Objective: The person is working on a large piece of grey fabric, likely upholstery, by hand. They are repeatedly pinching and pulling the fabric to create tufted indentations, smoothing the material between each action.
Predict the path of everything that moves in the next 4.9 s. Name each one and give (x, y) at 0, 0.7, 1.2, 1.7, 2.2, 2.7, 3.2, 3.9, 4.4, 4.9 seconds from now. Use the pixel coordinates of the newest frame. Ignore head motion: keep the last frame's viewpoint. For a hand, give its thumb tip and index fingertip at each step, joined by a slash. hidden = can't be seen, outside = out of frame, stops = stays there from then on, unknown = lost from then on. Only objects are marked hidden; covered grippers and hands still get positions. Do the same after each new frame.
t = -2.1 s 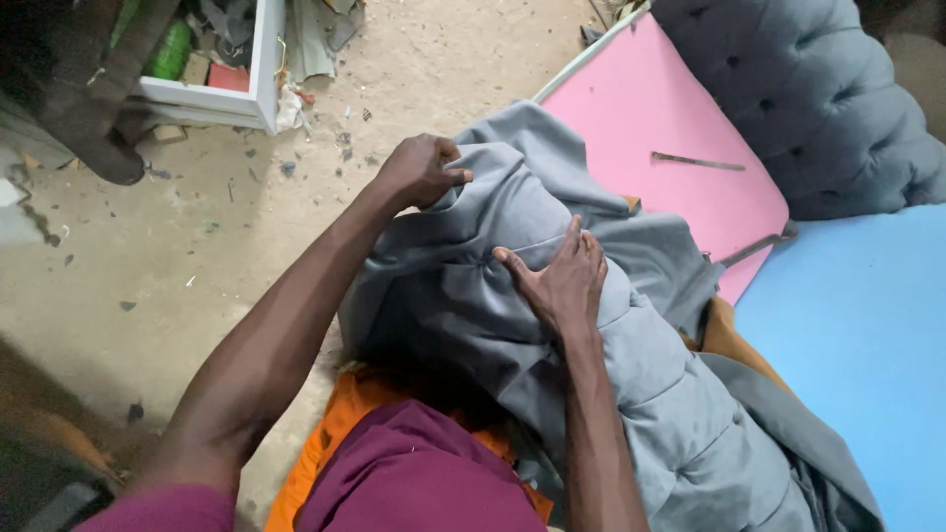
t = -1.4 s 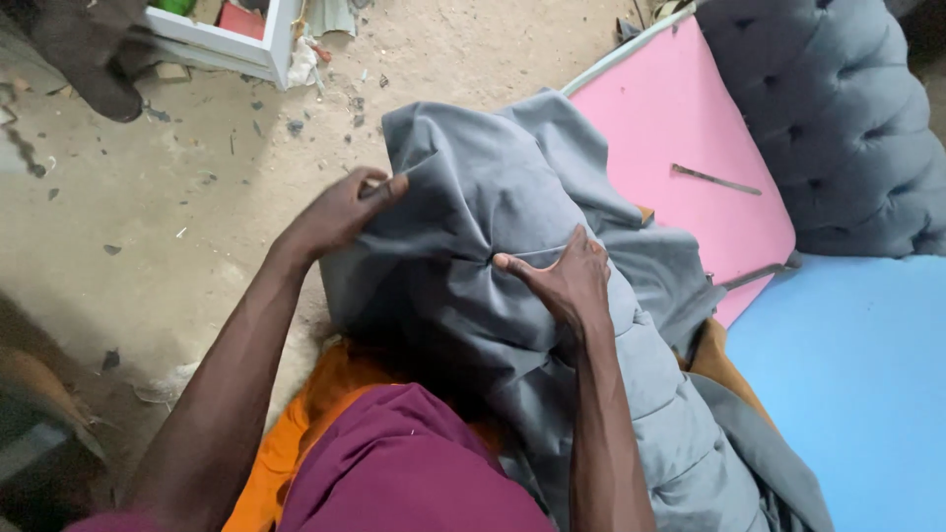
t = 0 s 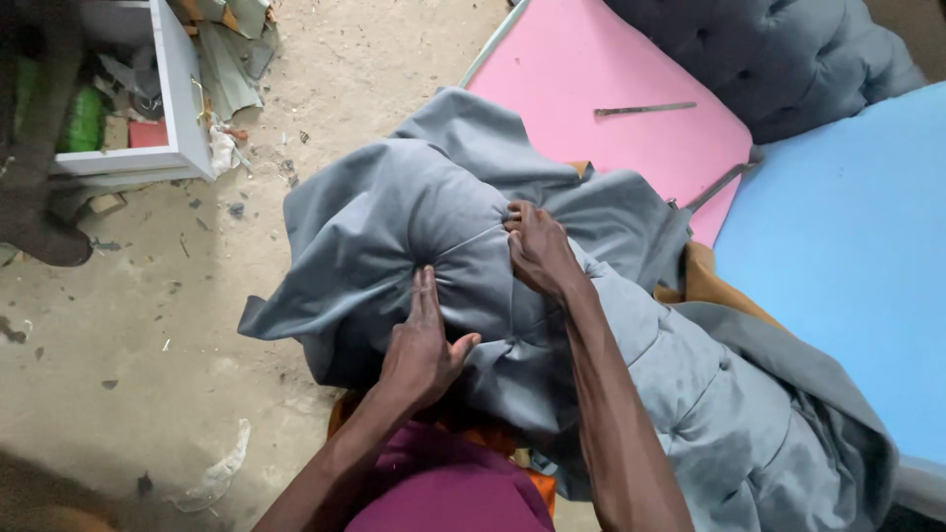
large grey upholstery fabric: (569, 325) (571, 313) (564, 294) (569, 323) (593, 376) (575, 416) (550, 305) (554, 386) (541, 375) (543, 359)
left hand: (474, 331)/(429, 267) (463, 331)/(429, 272) (489, 346)/(495, 335) (495, 360)/(496, 328) (526, 374)/(515, 327) (463, 423)/(456, 411) (352, 378)/(294, 342) (241, 399)/(214, 427) (423, 449)/(422, 440) (463, 430)/(465, 404)
right hand: (511, 232)/(509, 206) (474, 380)/(497, 356) (496, 364)/(510, 326) (495, 420)/(493, 410) (496, 517)/(496, 505) outside/(488, 528) (586, 471)/(605, 482) outside outside/(550, 522) outside/(489, 522)

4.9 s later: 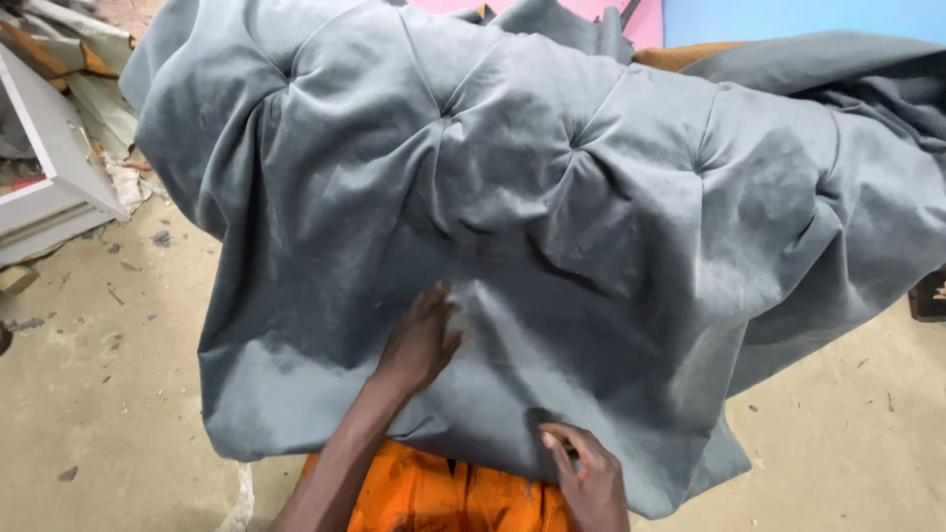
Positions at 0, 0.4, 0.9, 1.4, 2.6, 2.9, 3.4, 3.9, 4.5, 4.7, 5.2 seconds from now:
large grey upholstery fabric: (517, 207) (510, 211) (509, 202) (510, 198) (511, 197) (508, 184) (496, 188) (505, 186) (508, 190) (499, 193) (490, 215)
left hand: (465, 333)/(458, 308) (418, 357)/(421, 347) (477, 275)/(463, 255) (485, 230)/(493, 241) (475, 254)/(475, 251) (511, 205)/(512, 202) (531, 192)/(524, 191) (513, 230)/(500, 225) (529, 221)/(501, 218) (533, 216)/(500, 211) (518, 215)/(509, 222)
right hand: (550, 438)/(543, 430) (533, 407)/(529, 388) (502, 312)/(505, 278) (505, 200)/(523, 71) (487, 221)/(484, 123) (586, 167)/(561, 158) (574, 136)/(555, 154) (609, 203)/(625, 185) (587, 256)/(575, 248) (602, 188)/(569, 177) (539, 167)/(539, 173)

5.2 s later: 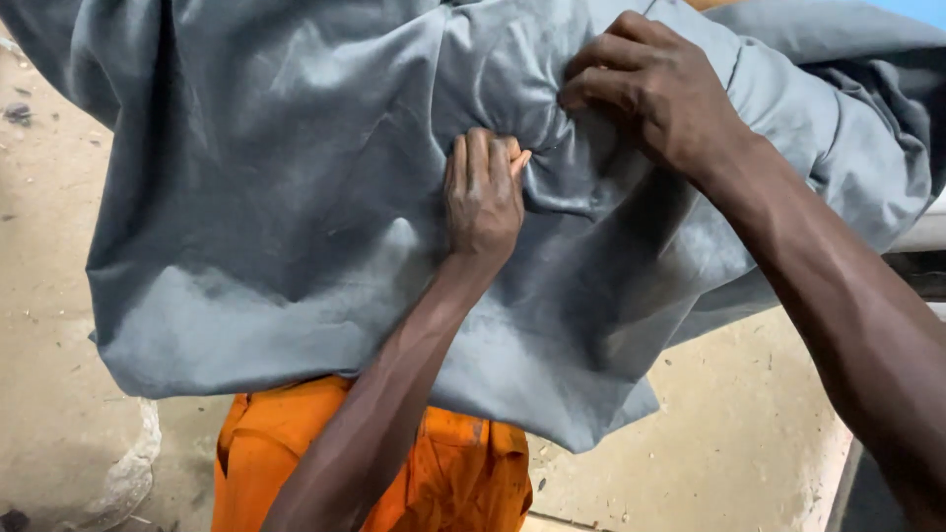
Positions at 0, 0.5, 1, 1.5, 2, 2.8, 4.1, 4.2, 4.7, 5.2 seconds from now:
large grey upholstery fabric: (495, 148) (486, 164) (480, 167) (474, 171) (475, 166) (464, 167) (458, 162) (465, 163) (484, 180) (481, 190)
left hand: (531, 153)/(513, 160) (508, 146)/(508, 148) (483, 177)/(474, 176) (472, 188)/(466, 161) (477, 162)/(471, 166) (495, 183)/(463, 150) (472, 99)/(477, 85) (480, 106)/(486, 78) (476, 127)/(467, 111) (454, 165)/(440, 147)
right hand: (568, 98)/(562, 105) (587, 92)/(581, 95) (568, 94)/(603, 62) (578, 110)/(598, 73) (590, 65)/(580, 92) (581, 86)/(607, 72) (444, 144)/(576, 64) (443, 149)/(575, 63) (456, 200)/(472, 182) (456, 191)/(460, 197)

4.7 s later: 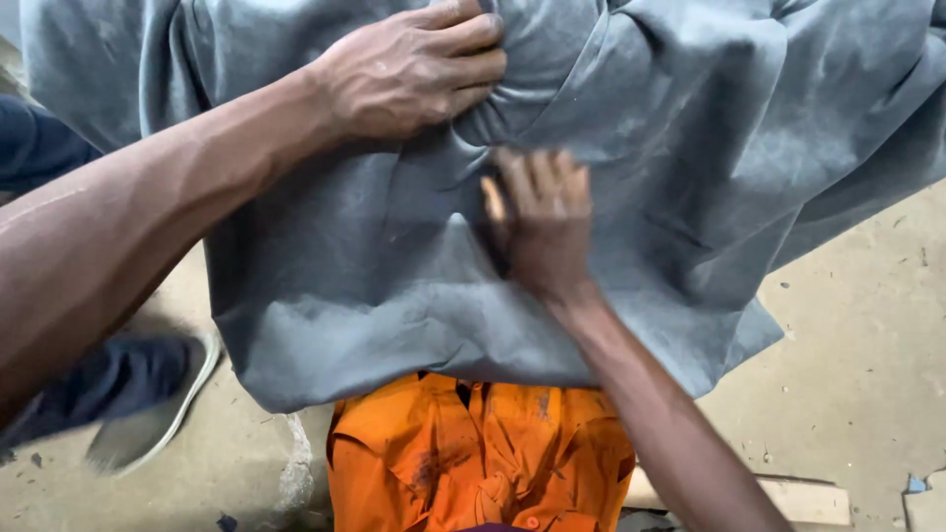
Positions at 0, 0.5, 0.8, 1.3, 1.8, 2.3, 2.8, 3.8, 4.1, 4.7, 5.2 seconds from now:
large grey upholstery fabric: (510, 148) (511, 158) (509, 157) (500, 136) (501, 133) (507, 140) (507, 129) (528, 124) (527, 126) (525, 131) (520, 115)
left hand: (487, 96)/(474, 83) (475, 143)/(457, 128) (493, 125)/(474, 114) (416, 74)/(399, 46) (413, 57)/(384, 62) (451, 69)/(455, 65) unknown
right hand: (488, 177)/(499, 153) (489, 166)/(495, 171) (492, 192)/(490, 179) (493, 188)/(496, 186) (481, 180)/(489, 167) (481, 175)/(487, 169) (481, 176)/(486, 168) (486, 180)/(490, 183) (484, 169)/(491, 170) (501, 193)/(497, 192) (475, 176)/(481, 170)

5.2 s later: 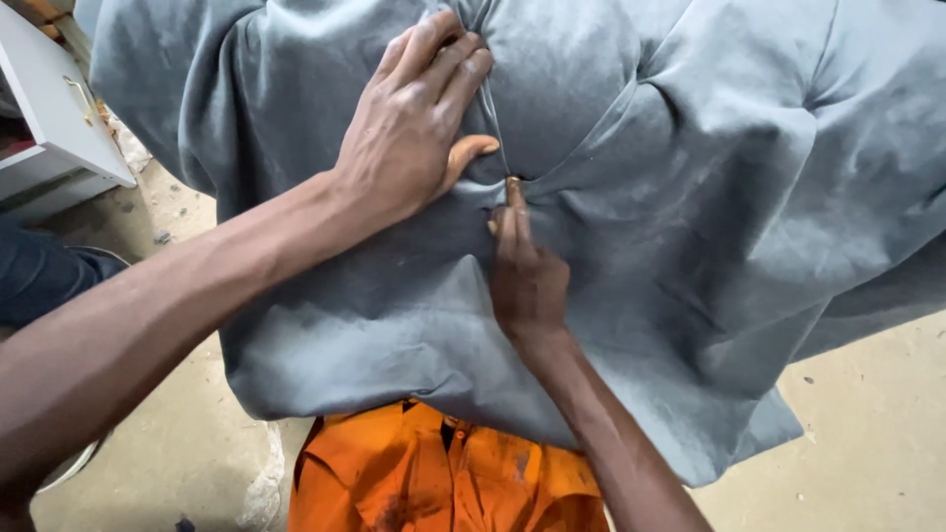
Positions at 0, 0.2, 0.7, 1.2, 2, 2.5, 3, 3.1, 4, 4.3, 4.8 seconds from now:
large grey upholstery fabric: (547, 170) (549, 172) (541, 173) (549, 165) outside outside outside outside outside outside outside
left hand: (508, 143)/(488, 55) (508, 141)/(493, 48) (518, 141)/(481, 47) (523, 166)/(486, 53) outside outside outside outside outside outside outside
right hand: (496, 220)/(503, 216) (482, 218)/(491, 212) (485, 221)/(496, 209) (509, 199)/(512, 200) (463, 15)/(461, 7) (441, 27)/outside (455, 5)/outside outside (479, 70)/(485, 57) (483, 73)/(483, 60) (478, 65)/(479, 50)

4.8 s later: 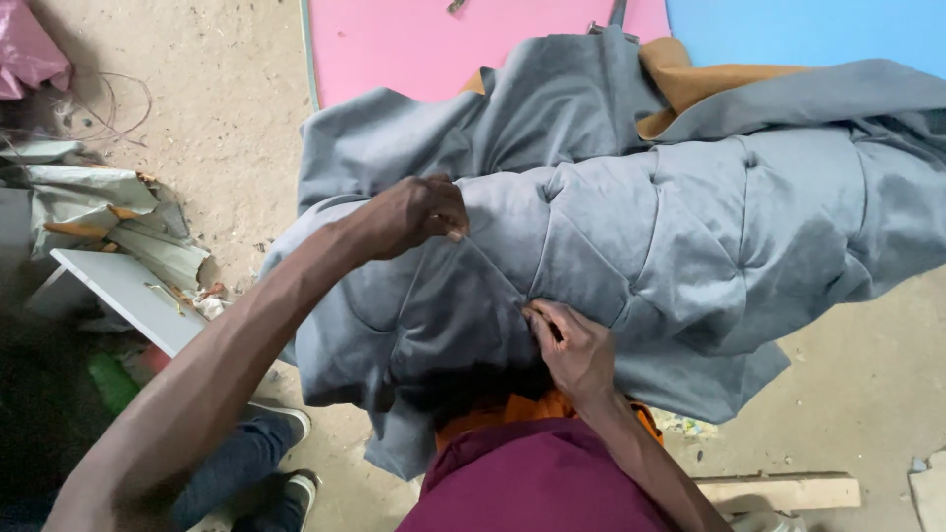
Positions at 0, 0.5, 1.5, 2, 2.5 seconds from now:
left hand: (473, 241)/(472, 241) (459, 226)/(451, 218) (522, 306)/(468, 201) stops
right hand: (531, 311)/(529, 302) (531, 333)/(526, 320) (537, 341)/(543, 354) (596, 397)/(589, 380) (544, 377)/(551, 349)

